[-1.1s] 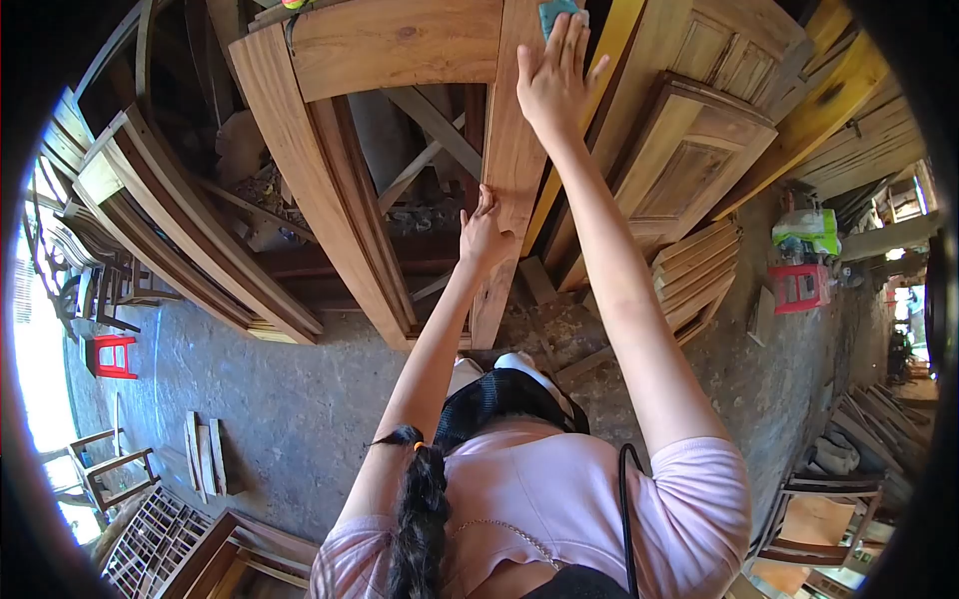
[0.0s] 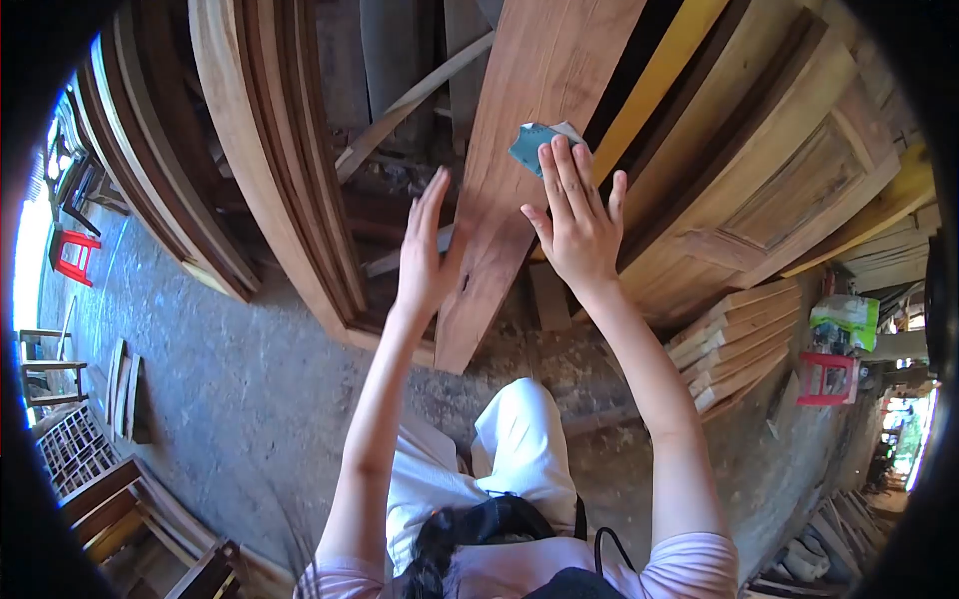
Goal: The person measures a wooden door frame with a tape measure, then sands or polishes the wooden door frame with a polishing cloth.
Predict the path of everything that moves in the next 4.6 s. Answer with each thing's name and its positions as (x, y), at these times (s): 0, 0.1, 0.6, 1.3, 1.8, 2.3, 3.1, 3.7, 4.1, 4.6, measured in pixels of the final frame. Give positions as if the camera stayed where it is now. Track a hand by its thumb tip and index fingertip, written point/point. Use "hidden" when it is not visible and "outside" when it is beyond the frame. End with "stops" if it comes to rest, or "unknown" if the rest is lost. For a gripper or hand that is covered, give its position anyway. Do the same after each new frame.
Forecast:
teal and gray sandpaper piece: (545, 147) (540, 152) (508, 187) outside outside (548, 71) (477, 264) (471, 235) (461, 302) (486, 265)
left hand: (462, 222)/(448, 175) (466, 256)/(445, 216) (471, 268)/(446, 241) (468, 270)/(445, 243) (470, 270)/(445, 243) (470, 269)/(445, 243) (449, 271)/(446, 243) (397, 324)/(417, 302) (465, 337)/(462, 311) (496, 298)/(496, 267)
right hand: (525, 200)/(545, 146) (523, 198)/(537, 152) (520, 209)/(494, 192) (586, 25)/outside (584, 0)/outside (506, 137)/(503, 93) (480, 297)/(471, 264) (474, 280)/(460, 253) (470, 330)/(464, 310) (489, 353)/(488, 331)

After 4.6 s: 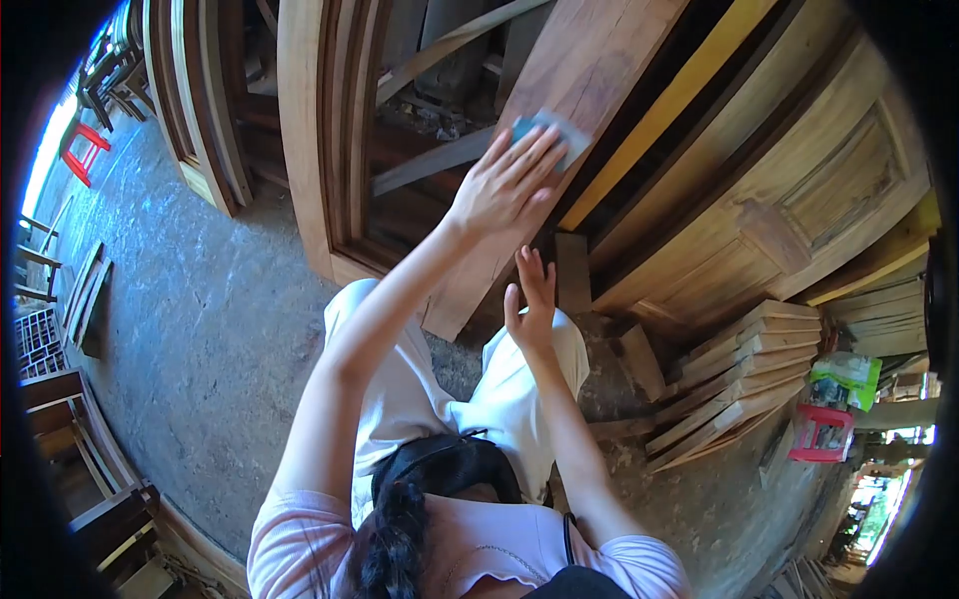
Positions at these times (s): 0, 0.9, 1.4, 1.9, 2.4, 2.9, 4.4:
teal and gray sandpaper piece: (548, 139) (537, 157) (530, 166) (492, 187) (454, 258) hidden (346, 270)
left hand: (550, 190)/(562, 143) (554, 196)/(555, 151) (548, 210)/(534, 172) (523, 225)/(492, 195) (483, 271)/(450, 259) (417, 301)/(425, 310) (350, 273)/(342, 265)
right hand: (514, 284)/(521, 251) (526, 274)/(544, 244) (586, 249)/(603, 224) (558, 56)/(671, 37) (565, 49)/(640, 30) (568, 46)/(659, 24) (567, 46)/(650, 20)

